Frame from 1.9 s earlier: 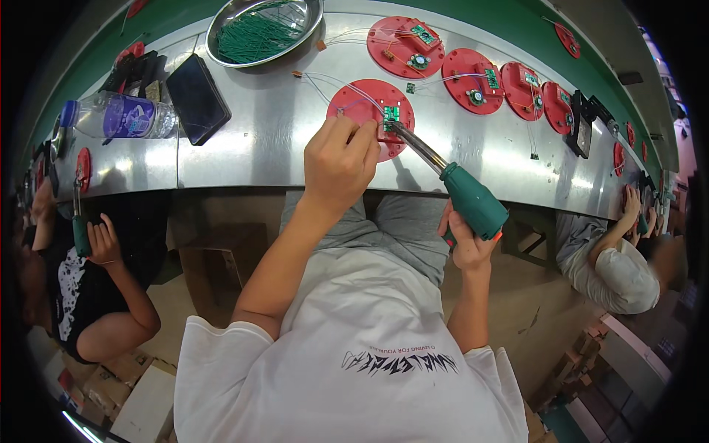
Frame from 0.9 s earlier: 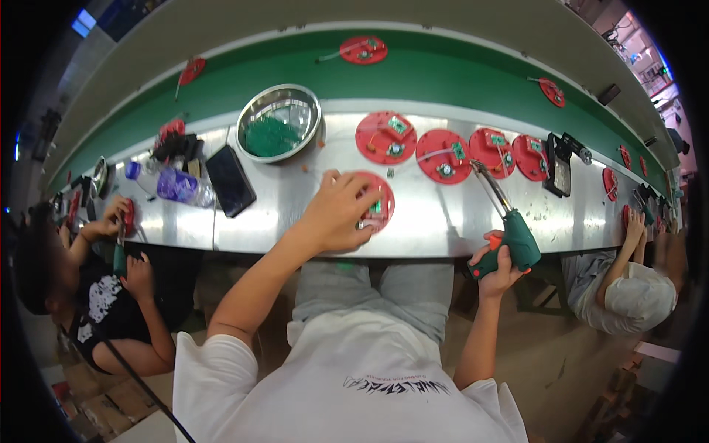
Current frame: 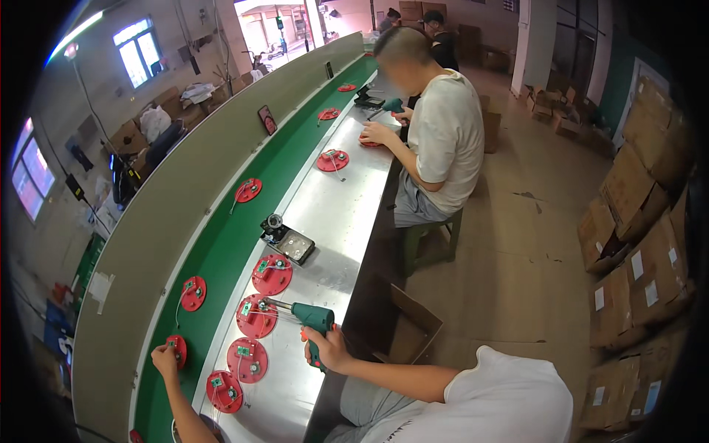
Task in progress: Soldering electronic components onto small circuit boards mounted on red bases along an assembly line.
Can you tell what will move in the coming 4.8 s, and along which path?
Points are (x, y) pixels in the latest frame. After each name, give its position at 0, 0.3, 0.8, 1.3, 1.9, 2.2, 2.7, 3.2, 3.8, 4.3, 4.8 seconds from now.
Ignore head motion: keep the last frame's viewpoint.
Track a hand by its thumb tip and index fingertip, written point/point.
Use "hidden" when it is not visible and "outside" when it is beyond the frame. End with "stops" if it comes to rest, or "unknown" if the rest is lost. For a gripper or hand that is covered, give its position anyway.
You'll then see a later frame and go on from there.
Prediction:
green soldering gun: (312, 318) (310, 316) (327, 294) (317, 302) (316, 304) (310, 304) (315, 386) (312, 400) (307, 389) (309, 395) (309, 399)
red round base with circuit board: (175, 352) (227, 397) (259, 420) (258, 428) stops
thin green wire: hidden hidden hidden hidden (179, 439) (178, 434) (256, 429) (263, 423) (260, 424) (252, 435) (259, 425)
left hand: (170, 346)/(166, 348) (219, 403)/(218, 405) (255, 415)/(248, 409) (203, 432)/(205, 435) (176, 441)/(173, 439) (178, 440)/(176, 434) (261, 436)/(257, 433) (266, 429)/(261, 427) (266, 429)/(260, 427) (255, 439)/(241, 434) (262, 430)/(257, 427)
right hand: (306, 329)/(304, 334) (304, 327)/(305, 338) (323, 301)/(321, 312) (317, 307)/(313, 318) (315, 308)/(312, 321) (310, 311)/(307, 319) (320, 400)/(303, 392) (321, 412)/(309, 408) (314, 404)/(300, 393) (315, 409)/(301, 398) (316, 412)/(305, 408)

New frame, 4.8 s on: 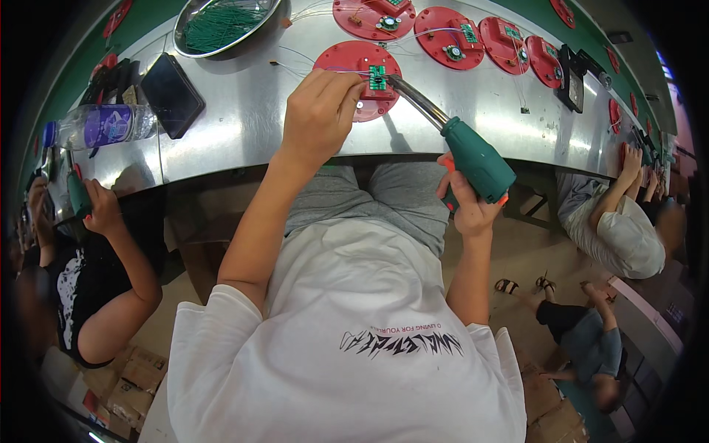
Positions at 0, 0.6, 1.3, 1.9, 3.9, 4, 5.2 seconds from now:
green soldering gun: (475, 158) (466, 153) (518, 129) (532, 110) stops
thin green wire: hidden hidden hidden hidden (225, 2) (224, 1) outside
left hand: (359, 88)/(360, 79) (361, 91)/(361, 83) (359, 89)/(358, 82) (360, 88)/(359, 82) (226, 5)/outside (223, 1)/outside outside
right hand: (453, 170)/(451, 152) (448, 174)/(445, 152) (497, 139)/(493, 121) (521, 113)/(509, 99) (528, 114)/(507, 101) stops

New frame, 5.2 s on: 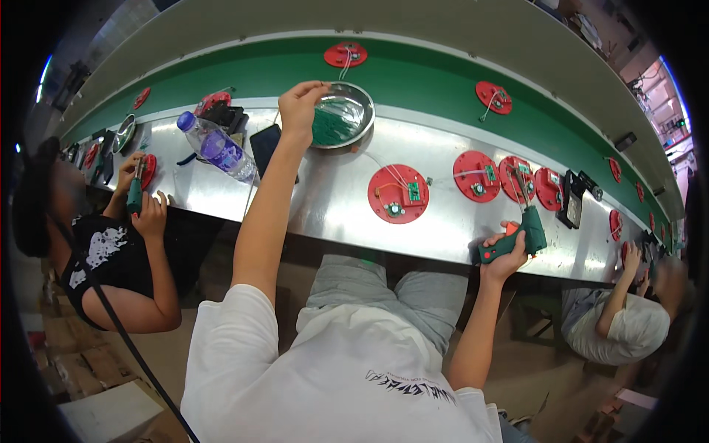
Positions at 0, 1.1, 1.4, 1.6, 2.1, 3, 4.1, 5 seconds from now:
green soldering gun: (532, 229) (477, 242) (474, 241) (476, 239) (507, 230) (519, 220) (474, 241) (503, 233)
thin green wire: (330, 89) (402, 195) (402, 195) (403, 194) stops
left hand: (324, 89)/(325, 84) (394, 200)/(392, 200) (395, 200)/(391, 201) (394, 200)/(393, 198) (396, 201)/(391, 203) (401, 200)/(396, 198) (401, 197)/(403, 191) (400, 197)/(402, 191)
right hand: (525, 233)/(511, 224) (462, 258)/(461, 240) (462, 257)/(460, 237) (463, 255)/(461, 236) (496, 239)/(490, 223) (515, 225)/(495, 218) (463, 256)/(461, 237) (491, 244)/(488, 226)

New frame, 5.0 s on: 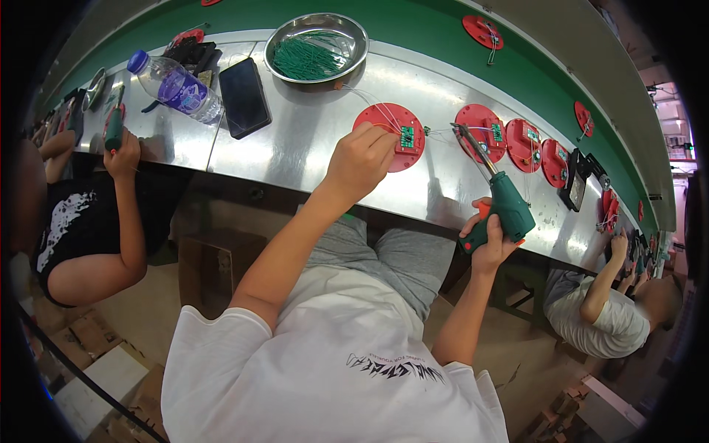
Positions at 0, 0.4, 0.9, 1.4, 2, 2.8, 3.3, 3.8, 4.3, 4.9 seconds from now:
green soldering gun: (508, 205) (540, 217) (545, 215) (544, 241) (538, 229) (557, 219) (552, 212) (552, 202) (555, 200) (554, 194)
red round base with circuit board: (389, 137) (389, 137) (415, 133) (574, 95) stops
red round base with circuit board: (483, 32) (483, 32) (483, 32) (509, 51) (487, 50) (398, 153) (384, 155) stops
left hand: (391, 146)/(395, 139) (389, 148)/(393, 140) (398, 149)/(404, 118) (524, 48)/(509, 29) (489, 42)/(483, 39) (389, 155)/(391, 141) (379, 153)/(377, 137) (325, 127)/(312, 103) (286, 184)/(259, 170) (303, 189)/(325, 195)
right hand: (493, 215)/(492, 194) (531, 221)/(518, 201) (536, 216)/(525, 201) (539, 238)/(528, 217) (532, 226)/(525, 211) (552, 213)/(538, 197) (546, 208)/(532, 195) (545, 198)/(529, 188) (549, 192)/(534, 183) (547, 187)/(532, 182)

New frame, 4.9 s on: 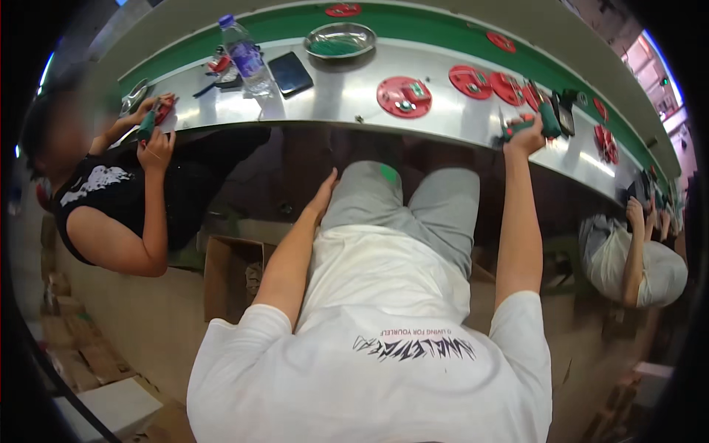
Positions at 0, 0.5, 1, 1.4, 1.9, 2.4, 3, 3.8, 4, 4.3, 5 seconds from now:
green soldering gun: (548, 120) (551, 121) (560, 126) (550, 122) (553, 139) (556, 146) (553, 136) stops
red round base with circuit board: (343, 10) (343, 10) (343, 10) (343, 10) (343, 10) (405, 12) (426, 52) (417, 62) stops
left hand: (337, 167)/(356, 179) (330, 174)/(334, 175) (442, 161)/(429, 170) (443, 214)/(427, 206) (401, 9)/(402, 13) (401, 17)/(393, 14) (421, 57)/(416, 50) (343, 47)/(337, 50) (343, 45)/(340, 48) (337, 35)/(335, 32) (325, 27)/(331, 27)
right hand: (541, 116)/(528, 117) (546, 118)/(533, 119) (549, 116)/(538, 118) (543, 119)/(528, 120) (544, 136)/(533, 132) (548, 145)/(535, 141) (545, 136)/(530, 130) stops

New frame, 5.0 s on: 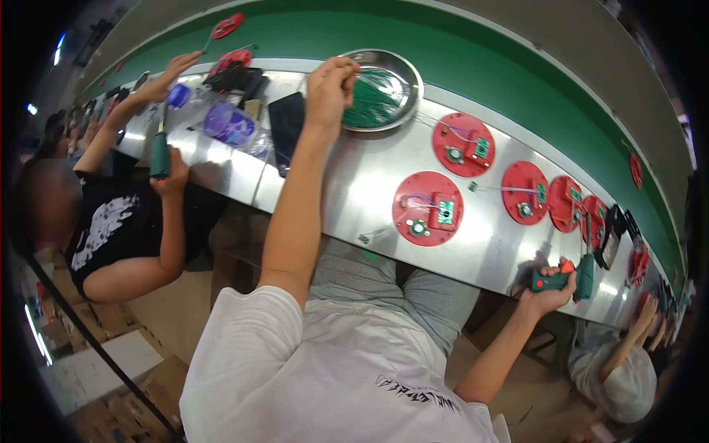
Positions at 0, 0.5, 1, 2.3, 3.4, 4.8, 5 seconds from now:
green soldering gun: (584, 277) (586, 280) (586, 278) (518, 298) (510, 288) (508, 298) (506, 297)
thin green wire: (360, 70) (378, 64) (382, 64) (437, 216) stops
left hand: (350, 68)/(359, 70) (376, 69)/(379, 69) (373, 72)/(378, 64) (424, 221)/(426, 217) (431, 218)/(430, 212) (425, 221)/(434, 214) (430, 220)/(437, 215)
right hand: (576, 275)/(565, 260) (582, 273)/(574, 260) (585, 274)/(577, 259) (496, 304)/(500, 283) (488, 298)/(492, 281) (486, 308)/(496, 278) (483, 303)/(488, 283)

